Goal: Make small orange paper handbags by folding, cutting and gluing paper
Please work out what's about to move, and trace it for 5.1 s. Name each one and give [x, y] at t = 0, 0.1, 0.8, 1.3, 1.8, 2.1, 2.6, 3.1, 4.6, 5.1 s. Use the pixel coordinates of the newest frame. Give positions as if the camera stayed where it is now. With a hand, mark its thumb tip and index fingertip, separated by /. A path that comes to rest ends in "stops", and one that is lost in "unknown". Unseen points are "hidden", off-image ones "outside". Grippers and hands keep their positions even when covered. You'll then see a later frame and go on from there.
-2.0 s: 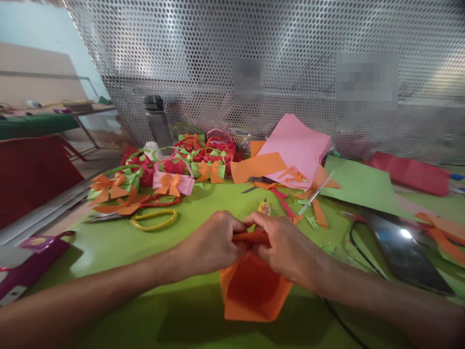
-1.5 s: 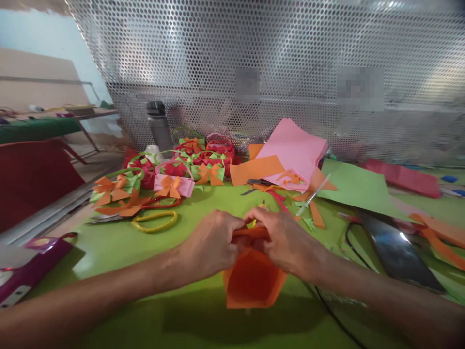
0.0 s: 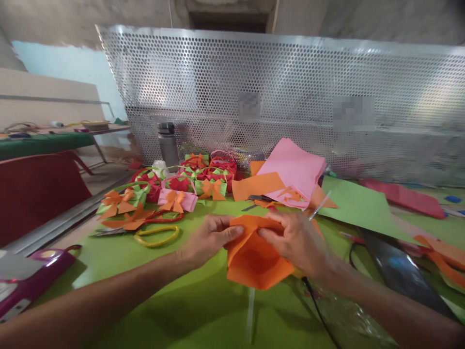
folded orange paper bag: [257, 253] [258, 259] [265, 260] [265, 259] [263, 244] [259, 246] [251, 266] [253, 279] [259, 282] [258, 280]
left hand: [249, 230]/[250, 234] [253, 238]/[250, 249] [250, 242]/[249, 255] [242, 260]/[254, 262] [231, 249]/[245, 245] [226, 239]/[221, 269] [232, 243]/[239, 260] [238, 250]/[244, 270] [236, 263]/[238, 271] [232, 257]/[232, 269]
right hand: [263, 228]/[265, 237] [262, 232]/[265, 242] [265, 232]/[273, 243] [262, 235]/[270, 242] [258, 230]/[256, 226] [259, 229]/[255, 223] [255, 242]/[255, 247] [258, 249]/[245, 225] [254, 249]/[251, 258] [253, 248]/[253, 256]

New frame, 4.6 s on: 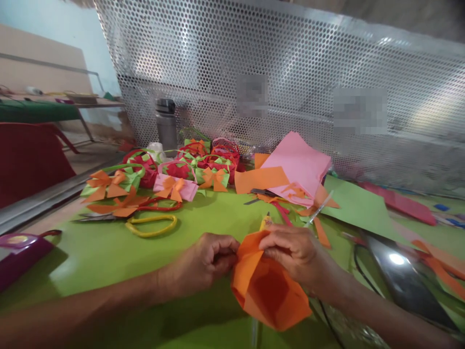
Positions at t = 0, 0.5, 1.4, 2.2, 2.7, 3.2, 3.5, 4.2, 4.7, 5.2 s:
folded orange paper bag: [267, 282] [266, 280] [260, 296] [243, 259] [237, 283] [235, 287] [226, 255] [228, 252] [234, 233] [239, 231]
left hand: [241, 259]/[243, 268] [237, 253]/[236, 265] [260, 279]/[255, 263] [244, 242]/[242, 241] [243, 257]/[238, 255] [245, 259]/[243, 258] [236, 237]/[234, 233] [232, 227]/[225, 229] [222, 201]/[218, 192] [251, 243]/[233, 263]
right hand: [262, 247]/[259, 256] [261, 245]/[260, 254] [257, 247]/[259, 261] [252, 241]/[245, 234] [252, 249]/[257, 261] [250, 252]/[263, 267] [258, 244]/[261, 260] [260, 240]/[271, 260] [263, 235]/[277, 255] [257, 241]/[271, 259]

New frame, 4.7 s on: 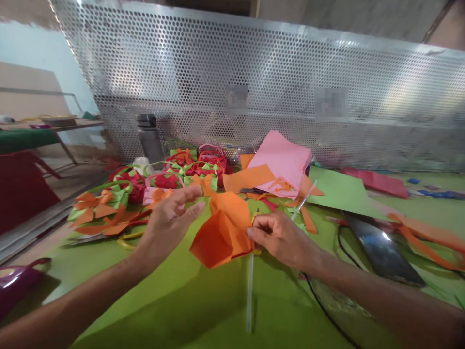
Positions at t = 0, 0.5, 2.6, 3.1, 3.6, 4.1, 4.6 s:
folded orange paper bag: [222, 233] [225, 230] [235, 234] [231, 229] [231, 233] [238, 221] [232, 228]
left hand: [206, 205]/[204, 197] [236, 239]/[223, 260] unknown
right hand: [249, 230]/[263, 246] [243, 236]/[258, 251] [240, 237]/[262, 252] [242, 233]/[261, 247] [244, 244]/[262, 255] [250, 227]/[261, 244] [243, 234]/[259, 253]

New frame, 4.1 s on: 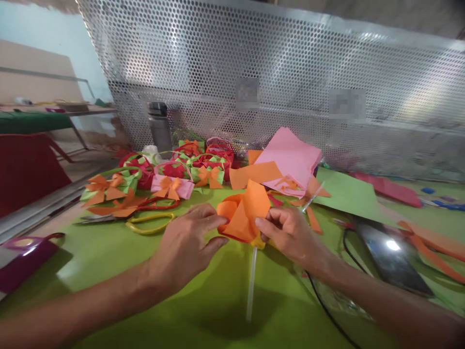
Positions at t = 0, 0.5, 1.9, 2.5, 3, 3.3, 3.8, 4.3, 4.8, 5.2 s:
folded orange paper bag: [243, 213] [238, 219] [236, 221] [239, 223] [239, 224] [238, 226] [235, 226] [232, 227] [231, 219] [230, 216]
left hand: [223, 234]/[226, 226] [244, 251]/[241, 263] [244, 249]/[240, 262] [247, 249]/[245, 261] [245, 247]/[241, 263] [247, 250]/[242, 269] [246, 260]/[233, 274] [242, 261]/[231, 275] [242, 255]/[242, 259] [238, 254]/[240, 262]
right hand: [256, 220]/[266, 237] [249, 226]/[263, 246] [255, 231]/[257, 189] [252, 235]/[242, 233] [252, 240]/[241, 235] [253, 245]/[238, 236] [253, 249]/[244, 250] [251, 246]/[256, 263] [243, 245]/[247, 252] [241, 247]/[247, 253]

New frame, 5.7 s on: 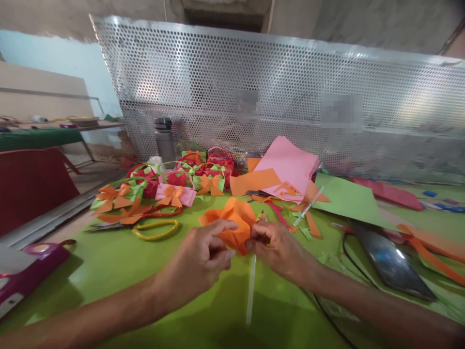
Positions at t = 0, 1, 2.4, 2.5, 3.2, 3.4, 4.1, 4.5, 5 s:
folded orange paper bag: [232, 223] [232, 235] [241, 228] [240, 227] [238, 227] [235, 226] stops
left hand: [233, 251]/[239, 233] [237, 243]/[236, 245] [245, 258]/[243, 257] [246, 258]/[241, 259] [242, 256]/[242, 263] [241, 256]/[239, 263] [243, 254]/[232, 259] [242, 255]/[232, 256] [238, 252]/[234, 236]
right hand: [249, 243]/[257, 253] [248, 256]/[251, 266] [250, 243]/[249, 252] [250, 244]/[248, 252] [245, 255]/[244, 253] [246, 255]/[245, 254] [245, 252]/[244, 252] [245, 252]/[242, 250] [242, 248]/[243, 255]

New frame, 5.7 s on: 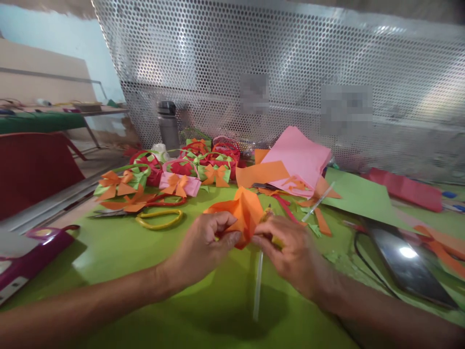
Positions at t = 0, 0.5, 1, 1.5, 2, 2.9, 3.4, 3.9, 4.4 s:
folded orange paper bag: [240, 215] [249, 217] [260, 219] [248, 216] [244, 220] [247, 224] [254, 224] [256, 216] [268, 193]
left hand: [241, 235]/[236, 245] [233, 218]/[243, 208] [234, 209]/[248, 223] [233, 211]/[240, 227] [240, 226]/[246, 241] [253, 254]/[258, 246] [248, 251]/[263, 229] [251, 253]/[262, 213] [273, 221]/[278, 189]
right hand: [254, 236]/[256, 239] [262, 212]/[258, 212] [263, 211]/[260, 210] [284, 209]/[275, 200] [251, 245]/[258, 253] [248, 254]/[245, 243] [251, 244]/[247, 245] [254, 238]/[243, 234] [268, 204]/[259, 207]

